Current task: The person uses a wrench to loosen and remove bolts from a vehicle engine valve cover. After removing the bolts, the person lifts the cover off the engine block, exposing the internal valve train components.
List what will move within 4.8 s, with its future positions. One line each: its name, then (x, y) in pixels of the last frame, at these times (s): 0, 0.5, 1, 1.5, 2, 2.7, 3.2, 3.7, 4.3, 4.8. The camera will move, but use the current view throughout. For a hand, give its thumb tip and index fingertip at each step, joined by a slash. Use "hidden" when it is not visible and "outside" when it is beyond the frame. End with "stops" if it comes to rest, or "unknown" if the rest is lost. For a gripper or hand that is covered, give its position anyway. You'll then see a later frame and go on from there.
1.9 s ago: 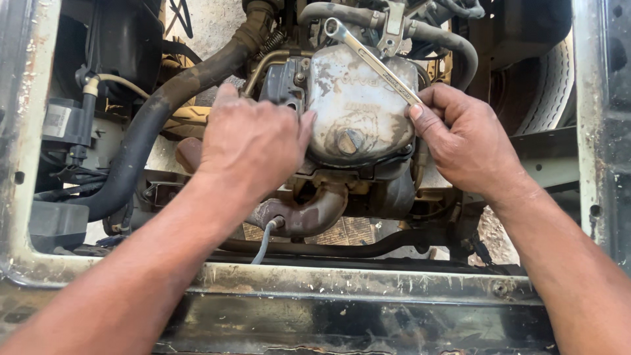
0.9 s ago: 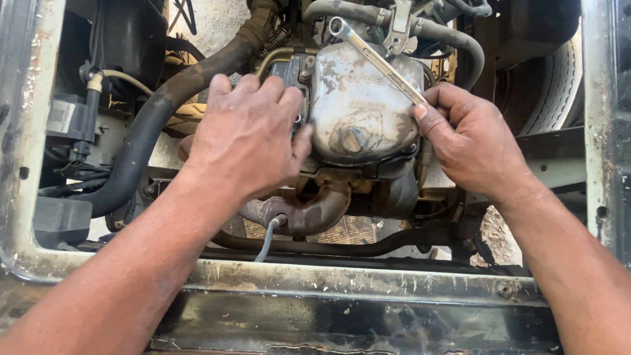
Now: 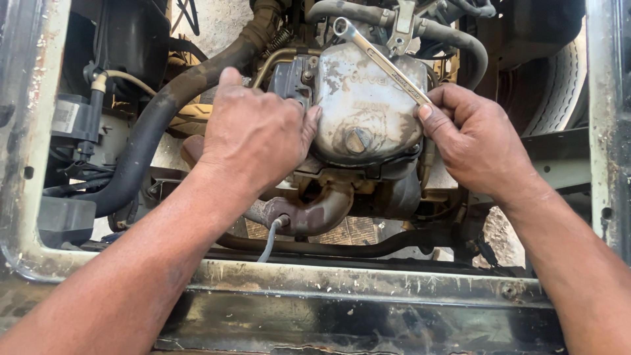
silver double-ended ring wrench: (388, 67) (389, 67) (387, 68) (387, 66) (384, 81) (385, 82) stops
small steel deep socket: hidden (312, 117) hidden hidden hidden (301, 127) (298, 122) (304, 127) stops
left hand: (317, 120)/(273, 149) (299, 133)/(291, 120) (315, 113)/(294, 109) (321, 106)/(297, 110) (318, 121)/(291, 129) (320, 130)/(283, 143) (320, 124)/(283, 132) (324, 126)/(293, 126) (320, 118)/(296, 123) (325, 121)/(295, 130)
right hand: (421, 110)/(416, 116) (420, 108)/(416, 116) (419, 111)/(416, 118) (420, 109)/(418, 118) (414, 118)/(417, 129) stops

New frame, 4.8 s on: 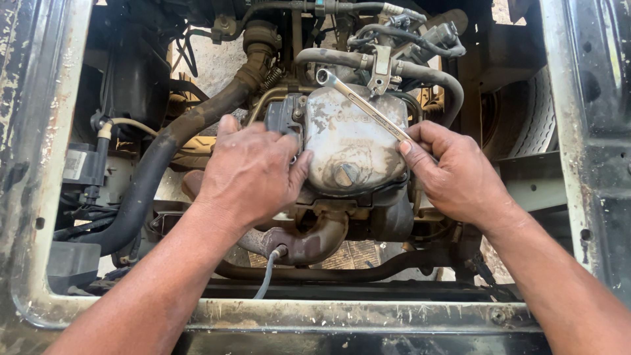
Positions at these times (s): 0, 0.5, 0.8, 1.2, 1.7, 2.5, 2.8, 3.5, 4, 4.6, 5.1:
silver double-ended ring wrench: (371, 110) (371, 110) (371, 109) (373, 110) (372, 108) (376, 111) (380, 115) (437, 60) (395, 75) (309, 68) (333, 71)
small steel deep socket: (294, 158) (289, 155) hidden hidden hidden hidden hidden hidden (406, 109) (415, 63) (428, 84)
left hand: (312, 155)/(285, 163) (309, 156)/(278, 176) (260, 102)/(270, 111) (290, 176)/(297, 138) (293, 177)/(300, 152) (399, 170)/(416, 140) outside (407, 71)/(416, 60) (437, 93)/(446, 90) (259, 21)/(303, 56) (276, 22)/(329, 55)
right hand: (402, 146)/(403, 152) (402, 147)/(403, 153) (403, 145)/(401, 152) (404, 145)/(402, 153) (403, 145)/(403, 151) (401, 141)/(398, 143) (407, 144)/(406, 149) (450, 111)/(453, 92) (422, 155)/(413, 116) (416, 95)/(421, 82) (406, 108)/(414, 100)

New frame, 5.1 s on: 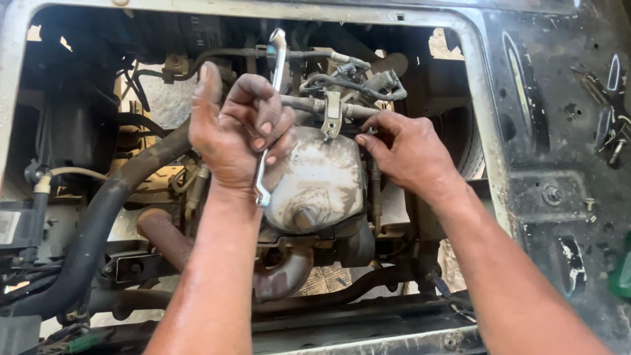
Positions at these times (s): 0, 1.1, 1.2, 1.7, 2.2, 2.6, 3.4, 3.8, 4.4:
silver double-ended ring wrench: (271, 116) (273, 119) (272, 123) (264, 128) (268, 143) (273, 142) (292, 127) (287, 129) (286, 127)
small steel deep socket: (373, 130) (365, 142) stops
left hand: (199, 67)/(264, 101) (213, 77)/(269, 109) (209, 79)/(265, 110) (196, 66)/(260, 108) (205, 64)/(273, 100) (198, 54)/(279, 92) (235, 82)/(288, 116) stops
right hand: (358, 137)/(366, 126) (368, 124)/(382, 126) (370, 125)/(384, 127) (378, 131)/(391, 133) (378, 130)/(389, 131) (367, 138)/(377, 137) (371, 105)/(389, 107) (360, 130)/(375, 128) (354, 144)/(356, 128)

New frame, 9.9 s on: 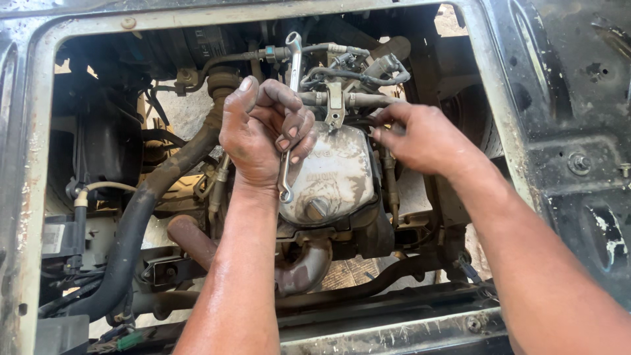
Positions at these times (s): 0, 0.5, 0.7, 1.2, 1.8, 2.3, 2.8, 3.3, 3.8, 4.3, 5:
silver double-ended ring wrench: (291, 116) (293, 115) (292, 115) (293, 114) (293, 114) (293, 111) (293, 114) (293, 113) (293, 112) (314, 120) (309, 120)
left hand: (242, 81)/(289, 106) (244, 77)/(290, 105) (243, 77)/(291, 104) (243, 75)/(291, 104) (241, 74)/(290, 101) (241, 74)/(290, 101) (244, 75)/(292, 101) (243, 76)/(291, 102) (246, 76)/(292, 103) (277, 78)/(319, 103) (292, 82)/(328, 102)
right hand: (381, 131)/(380, 121) (371, 133)/(369, 119) (368, 129)/(374, 122) (370, 131)/(379, 130) (368, 129)/(370, 114) (371, 124)/(376, 112) (368, 127)/(378, 124) (373, 137)/(375, 126) (372, 130)/(368, 116) outside (343, 67)/(336, 39)

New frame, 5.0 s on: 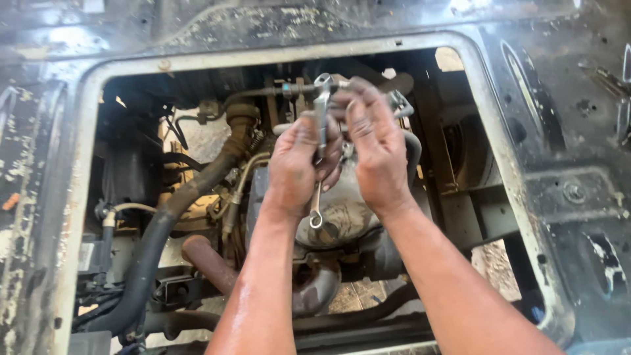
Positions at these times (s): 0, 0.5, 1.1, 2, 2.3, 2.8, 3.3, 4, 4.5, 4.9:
silver double-ended ring wrench: (319, 153) (375, 125) (388, 127) (379, 123) (380, 124) (377, 124) (371, 127) (349, 121) (351, 131) (353, 130)
left hand: (305, 120)/(337, 137) (321, 137)/(338, 135) (266, 159)/(270, 144) (277, 173)/(287, 164) (283, 170)/(273, 166) (286, 170)/(269, 163) (276, 172)/(283, 163) (277, 177)/(280, 160) (285, 174)/(284, 160) (289, 174)/(285, 162)
right hand: (351, 108)/(344, 82) (400, 96)/(376, 105) (395, 96)/(382, 113) (387, 92)/(375, 110) (387, 92)/(374, 110) (383, 92)/(372, 112) (374, 96)/(364, 115) (346, 126)/(357, 137) (347, 134)/(357, 146) (346, 133)/(358, 147)

